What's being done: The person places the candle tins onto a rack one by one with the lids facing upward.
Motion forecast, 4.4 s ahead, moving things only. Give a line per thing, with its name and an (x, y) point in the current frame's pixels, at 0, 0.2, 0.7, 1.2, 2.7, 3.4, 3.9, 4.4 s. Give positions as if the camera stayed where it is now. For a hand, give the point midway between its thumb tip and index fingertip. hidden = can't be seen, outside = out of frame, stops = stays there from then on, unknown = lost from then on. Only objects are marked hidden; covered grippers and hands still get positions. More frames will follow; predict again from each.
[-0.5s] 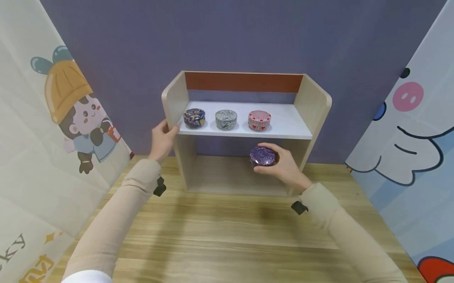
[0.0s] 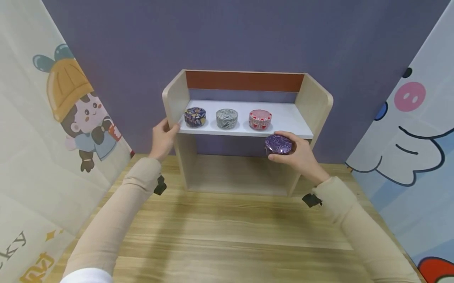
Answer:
purple candle tin: (279, 145) (284, 142) (293, 127) (296, 118) (291, 118) stops
right hand: (274, 143) (279, 139) (289, 123) (292, 113) (290, 113) (292, 115) stops

